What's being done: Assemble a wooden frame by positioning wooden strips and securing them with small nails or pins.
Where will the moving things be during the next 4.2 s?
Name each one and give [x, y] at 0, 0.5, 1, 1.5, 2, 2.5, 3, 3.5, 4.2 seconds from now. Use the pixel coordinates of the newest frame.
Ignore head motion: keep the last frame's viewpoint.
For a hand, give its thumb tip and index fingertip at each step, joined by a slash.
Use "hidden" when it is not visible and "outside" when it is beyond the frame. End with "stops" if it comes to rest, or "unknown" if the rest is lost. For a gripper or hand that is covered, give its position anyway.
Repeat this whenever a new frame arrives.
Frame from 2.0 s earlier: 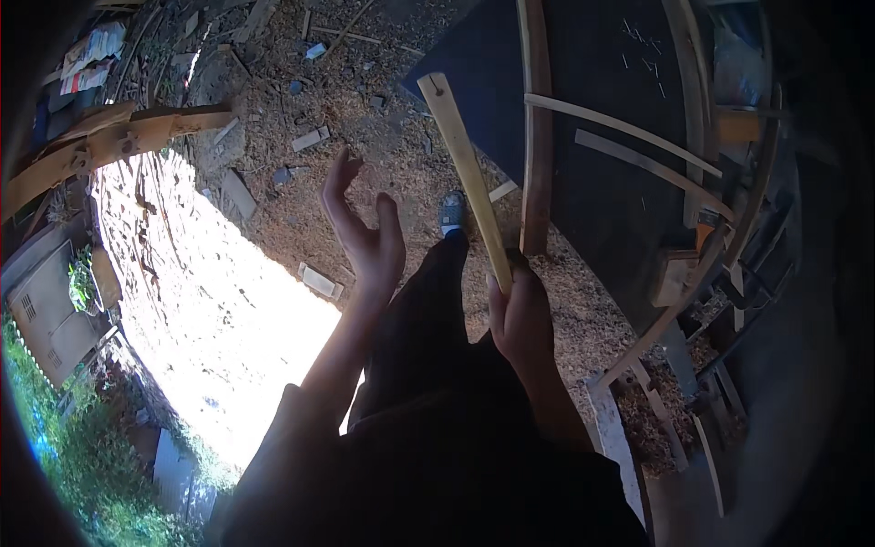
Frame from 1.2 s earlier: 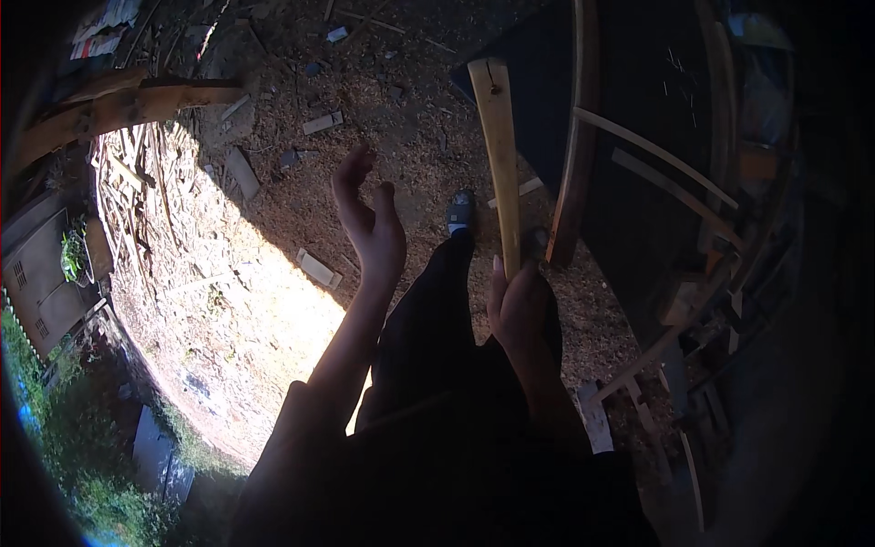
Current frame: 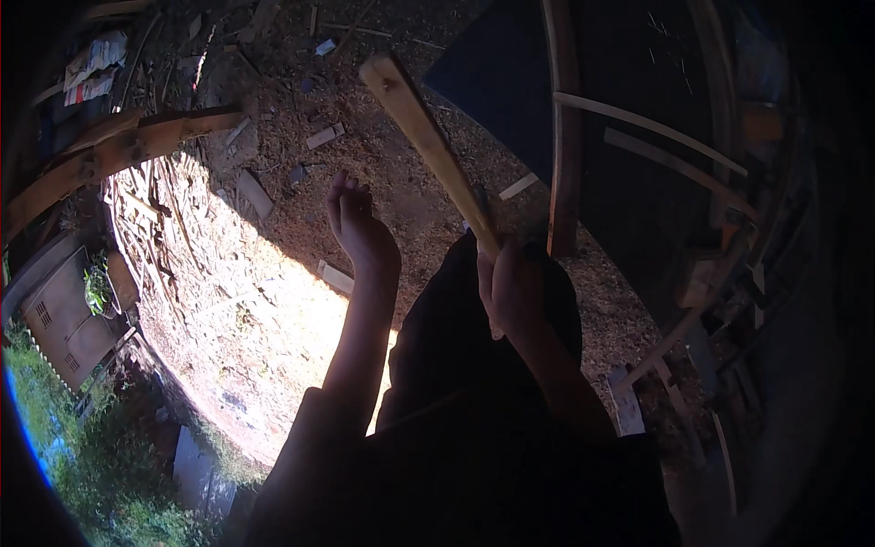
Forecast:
short wooden stick with a split end: [446, 170] [439, 198] [450, 213] [487, 248] [515, 257] [445, 212] [372, 249] [283, 206] [229, 82]
left hand: [355, 191]/[345, 170] [372, 153]/[390, 126] [396, 144]/[436, 139] [482, 209]/[511, 240] [524, 228]/[534, 254] [404, 140]/[435, 151] [314, 207]/[338, 201] [269, 226]/[283, 212] [233, 163]/[241, 159]
right hand: [477, 254]/[493, 234] [478, 279]/[472, 306] [469, 287]/[472, 268] [501, 228]/[525, 178] [532, 232]/[554, 202] [472, 302]/[468, 292] [437, 304]/[435, 308] [326, 240]/[342, 256] [234, 104]/[240, 113]

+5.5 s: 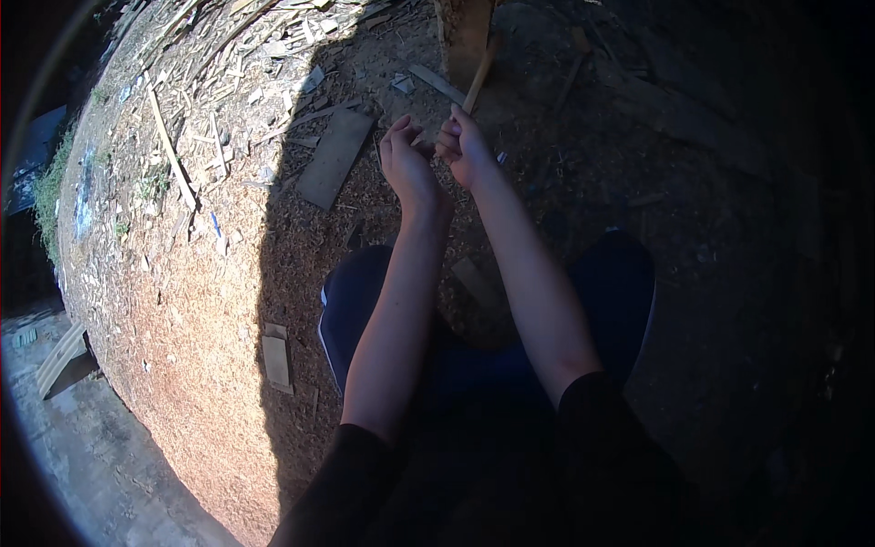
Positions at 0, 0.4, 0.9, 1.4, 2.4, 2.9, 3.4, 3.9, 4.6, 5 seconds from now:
short wooden stick with a split end: [476, 85] [550, 104] [546, 99] [546, 98] [434, 140] [496, 105] [504, 117] [448, 167] [498, 30] [511, 71]
left hand: [406, 131]/[410, 117] [407, 129]/[411, 116] [413, 124]/[423, 113] [419, 130]/[426, 122] [418, 80]/[461, 105] [505, 113]/[507, 131] [511, 130]/[517, 150] [402, 117]/[433, 117] [481, 145]/[490, 140] [489, 146]/[501, 145]
right hand: [500, 110]/[486, 116] [479, 93]/[473, 107] [492, 102]/[482, 112] [489, 105]/[476, 115] [487, 228]/[494, 212] [519, 94]/[516, 84] [525, 108]/[515, 106] [470, 156]/[465, 183] [515, 36]/[507, 46] [523, 85]/[525, 96]

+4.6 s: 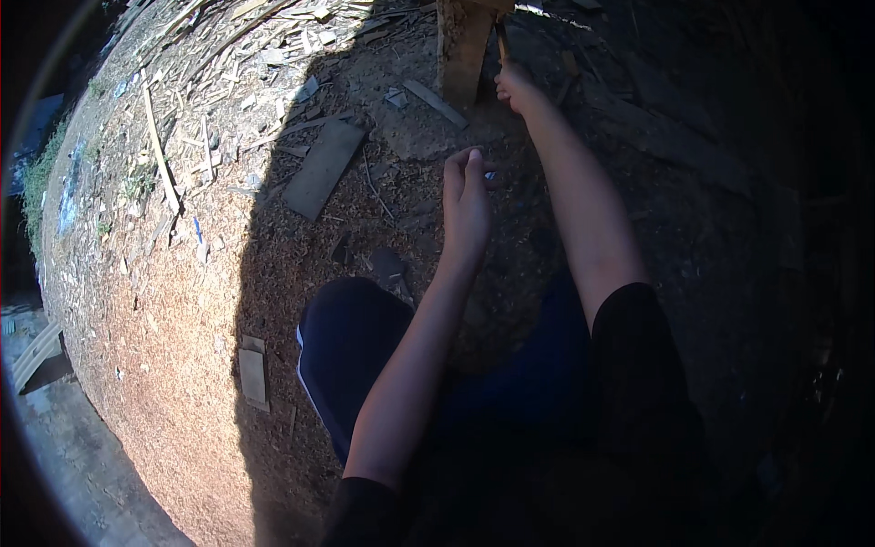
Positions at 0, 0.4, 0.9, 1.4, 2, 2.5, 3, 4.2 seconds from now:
short wooden stick with a split end: [503, 48] [513, 88] [521, 87] [515, 47] [520, 45] [468, 44] [487, 37] [676, 25]
left hand: [488, 150]/[494, 148] [495, 152]/[505, 154] [417, 188]/[422, 187] [521, 288]/[527, 257] [547, 164]/[533, 170] [500, 80]/[484, 82] [499, 64]/[484, 62] [696, 44]/[674, 43]
right hand: [519, 54]/[511, 64] [525, 102]/[525, 114] [540, 98]/[527, 116] [511, 55]/[504, 70] [499, 45]/[500, 68] [466, 84]/[476, 87] [471, 75]/[482, 78] [606, 69]/[616, 54]

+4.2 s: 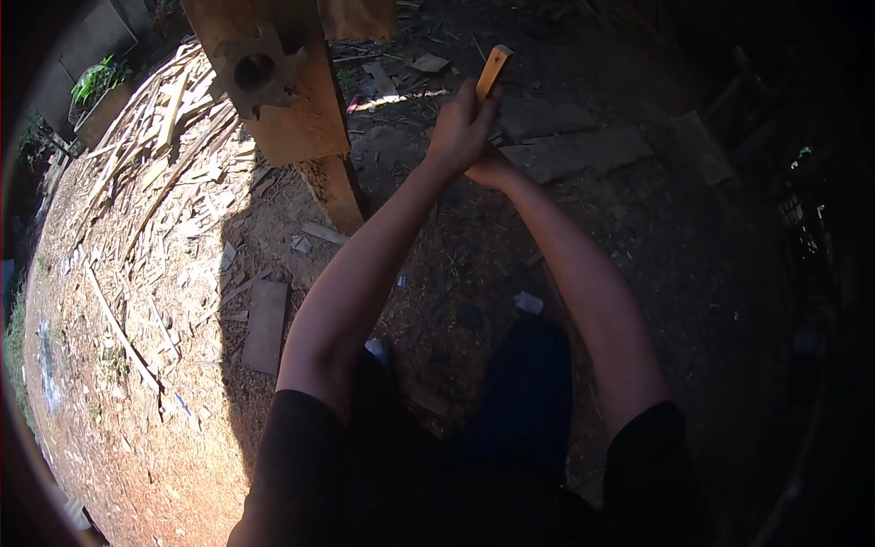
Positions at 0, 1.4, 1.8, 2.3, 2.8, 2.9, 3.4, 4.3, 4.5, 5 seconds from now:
short wooden stick with a split end: [487, 81] [399, 421] hidden hidden hidden hidden hidden hidden hidden hidden
left hand: [503, 97]/[487, 104] outside [356, 498]/[347, 489] [227, 460]/[234, 466] [175, 488]/[185, 483] [180, 525]/[189, 518] outside unknown
right hand: [444, 158]/[451, 135] [525, 445]/[515, 379] [561, 391]/[559, 348] outside unknown

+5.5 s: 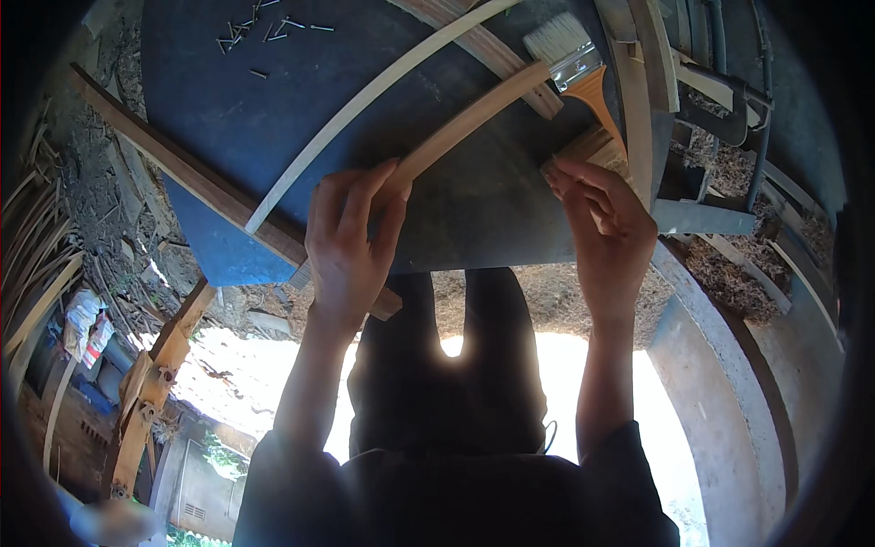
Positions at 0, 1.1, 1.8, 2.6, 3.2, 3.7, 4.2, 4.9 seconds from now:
flat tan wooden strip: [414, 163] [428, 184] [431, 179] [428, 182] [424, 182] stops
thick wooden block: [588, 164] [588, 164] [588, 164] [595, 204] [652, 143] [670, 147] [621, 139] [650, 157]
small metal nail: [554, 160] [555, 83] [551, 84] [556, 85] [562, 84] [564, 84] [557, 83] [556, 87]
left hand: [402, 191]/[395, 166] [548, 105]/[548, 74] [551, 96]/[547, 76] [553, 93]/[547, 81] [555, 95]/[546, 82] [556, 96]/[547, 83] [552, 96]/[539, 86] [534, 127]/[517, 101]
right hand: [570, 186]/[566, 163] [570, 98]/[571, 83] [567, 98]/[570, 86] [583, 229]/[628, 183] [642, 171]/[702, 145] [622, 164]/[707, 131] [606, 156]/[667, 112] [644, 164]/[726, 124]

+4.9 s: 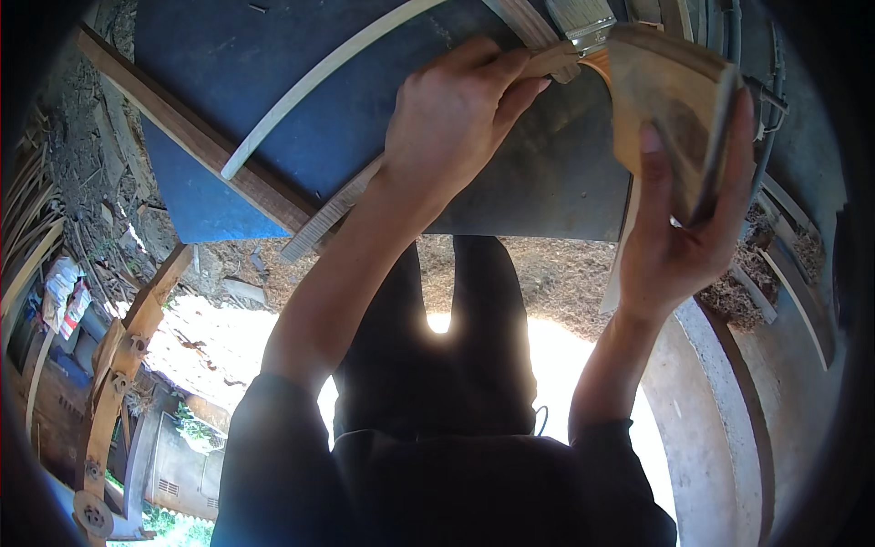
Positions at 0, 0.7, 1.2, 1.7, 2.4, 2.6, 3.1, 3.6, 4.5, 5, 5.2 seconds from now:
thick wooden block: [670, 120] [796, 160] [743, 117] [610, 86] [706, 111] [807, 256] [754, 117] [604, 78] [822, 210] [779, 123] [660, 71]
left hand: [540, 87]/[524, 59] [535, 87]/[520, 63] [536, 85]/[520, 61] [535, 87]/[522, 59] [537, 86]/[524, 58] [537, 84]/[525, 59] [538, 82]/[524, 59] [540, 88]/[523, 76] [543, 85]/[524, 61] stops

